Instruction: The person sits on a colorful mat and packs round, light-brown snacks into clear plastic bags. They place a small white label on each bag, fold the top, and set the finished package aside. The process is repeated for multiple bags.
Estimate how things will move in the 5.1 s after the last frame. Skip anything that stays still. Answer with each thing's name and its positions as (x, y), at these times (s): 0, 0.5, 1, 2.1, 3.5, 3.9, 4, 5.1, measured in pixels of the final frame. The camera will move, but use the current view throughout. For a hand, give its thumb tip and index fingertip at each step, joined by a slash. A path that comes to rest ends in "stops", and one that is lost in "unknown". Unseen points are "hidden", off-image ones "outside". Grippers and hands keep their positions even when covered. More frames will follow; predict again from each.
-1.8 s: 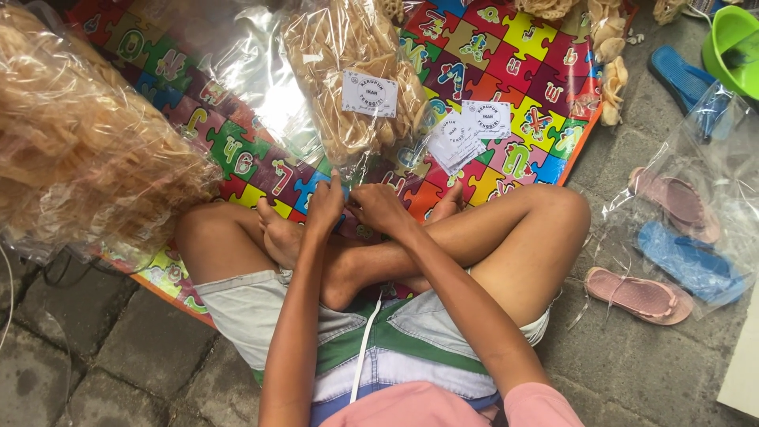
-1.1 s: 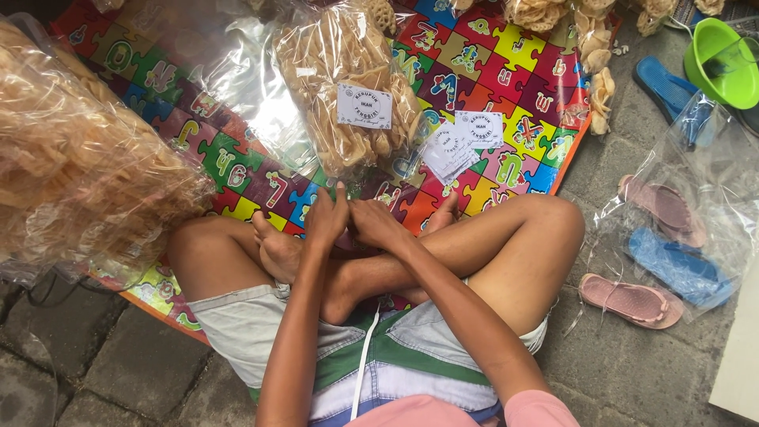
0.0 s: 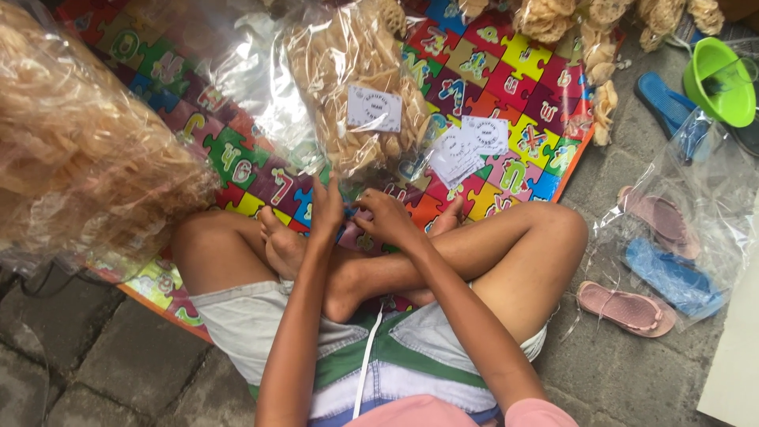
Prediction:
left hand: (338, 168)/(325, 166) (333, 173)/(326, 180) (334, 172)/(339, 180) (369, 181)/(360, 153) (346, 171)/(328, 170) (349, 174)/(331, 168) (347, 176)/(329, 169) (344, 183)/(325, 175)
right hand: (355, 220)/(358, 211) (351, 219)/(354, 216) (352, 221)/(358, 217) (469, 230)/(472, 225) (583, 181)/(592, 168) (650, 189)/(689, 186) (590, 192)/(606, 177) (742, 166)/(744, 140)

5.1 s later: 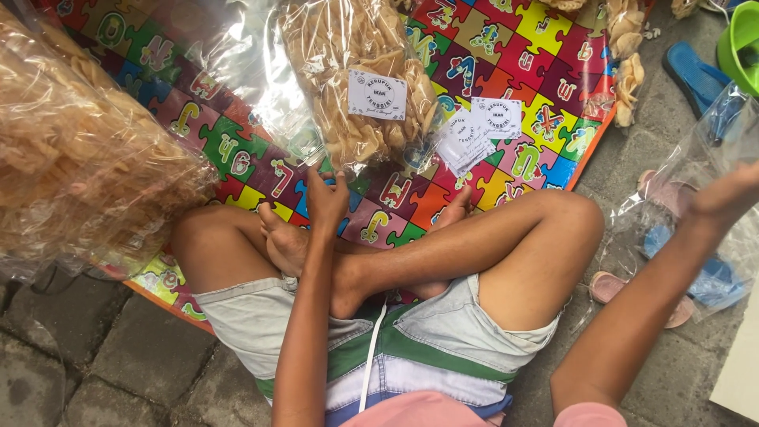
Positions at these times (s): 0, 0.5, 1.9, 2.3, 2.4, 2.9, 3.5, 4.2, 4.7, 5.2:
clear labeled bag of light-brown crackers: (358, 76) (354, 74) (384, 116) (399, 125) (404, 127) (395, 139) (401, 128) (392, 127) (385, 141) (381, 142)
left hand: (341, 170)/(322, 160) (334, 170)/(326, 163) (267, 140)/(265, 101) (278, 129)/(256, 123) (273, 131)/(272, 111) (254, 129)/(264, 103) (277, 111)/(290, 91) (263, 90)/(277, 62) (256, 98)/(272, 69) (264, 85)/(288, 64)
right hand: outside (468, 117)/(466, 118) (525, 85)/(527, 107) (547, 77)/(545, 96) (553, 76)/(540, 101) (518, 83)/(507, 81) (541, 55)/(522, 44) (533, 29)/(522, 28) (531, 27)/(513, 24) (510, 28)/(481, 28)

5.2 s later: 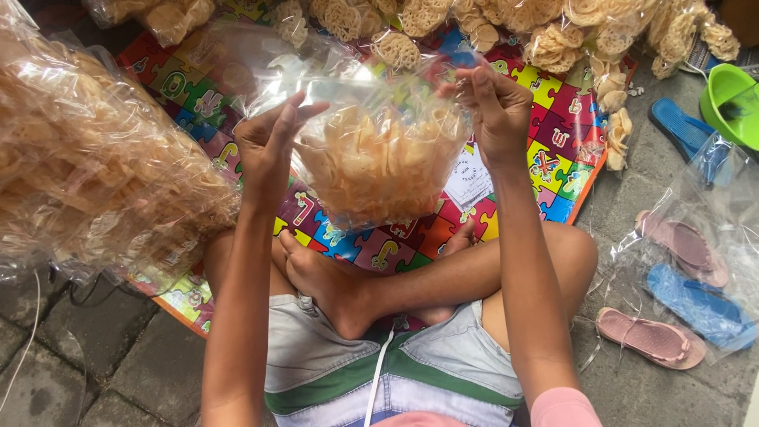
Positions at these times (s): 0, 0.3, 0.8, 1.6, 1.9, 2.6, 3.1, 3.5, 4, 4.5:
clear labeled bag of light-brown crackers: (379, 157) (375, 164) (368, 173) (384, 183) (393, 187) (394, 77) (391, 122) (394, 129) stops
left hand: (294, 110)/(311, 98) (278, 121)/(294, 111) (263, 123)/(281, 117) (285, 153)/(291, 168) (285, 158)/(295, 175) (281, 42)/(295, 54) (322, 144)/(329, 147) (331, 159)/(335, 158) (347, 178)/(347, 181) (349, 182)/(347, 183)
right hand: (475, 74)/(456, 75) (474, 81)/(452, 98) (488, 98)/(463, 105) (497, 116)/(485, 137) (504, 126)/(491, 146) (515, 23)/(508, 39) (482, 137)/(470, 152) (478, 158)/(469, 171) (462, 177)/(459, 179) (460, 166)/(456, 166)

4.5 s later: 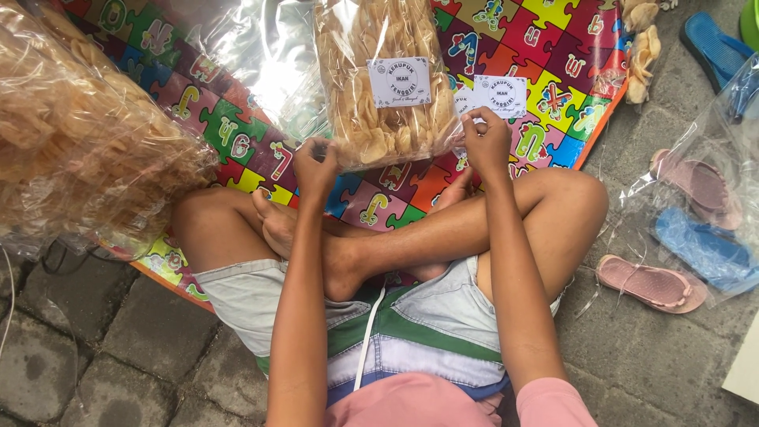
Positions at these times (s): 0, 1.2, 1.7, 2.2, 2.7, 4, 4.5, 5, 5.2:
clear labeled bag of light-brown crackers: (384, 81) (384, 85) (390, 90) (395, 95) (386, 95) (373, 146) (378, 128) stops
left hand: (334, 142)/(333, 143) (326, 143)/(320, 149) (382, 153)/(369, 127) (382, 139)/(332, 122) (358, 133)/(327, 123) (369, 175)/(323, 140) (389, 157)/(381, 124) stops
right hand: (465, 119)/(460, 118) (458, 136)/(462, 140) (445, 118)/(473, 108) (424, 123)/(440, 137) (433, 121)/(446, 121) (408, 155)/(428, 138) (386, 159)/(379, 113) stops

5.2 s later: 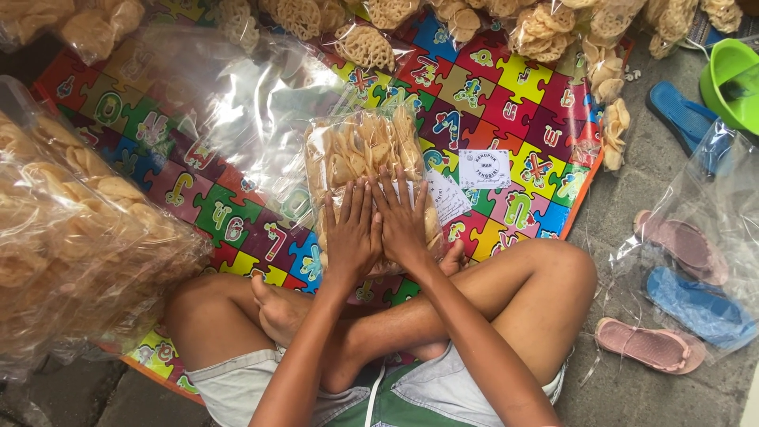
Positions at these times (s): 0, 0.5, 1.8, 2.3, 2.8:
clear labeled bag of light-brown crackers: (369, 187) (372, 187) (370, 201) (370, 198) (357, 200)
left hand: (381, 215)/(371, 186) (391, 213)/(375, 184) (360, 204)/(332, 177) (355, 224)/(316, 218) (346, 244)/(289, 213)
right hand: (379, 216)/(369, 176) (377, 209)/(373, 177) (388, 208)/(402, 170) (408, 196)/(411, 209) (445, 201)/(411, 194)

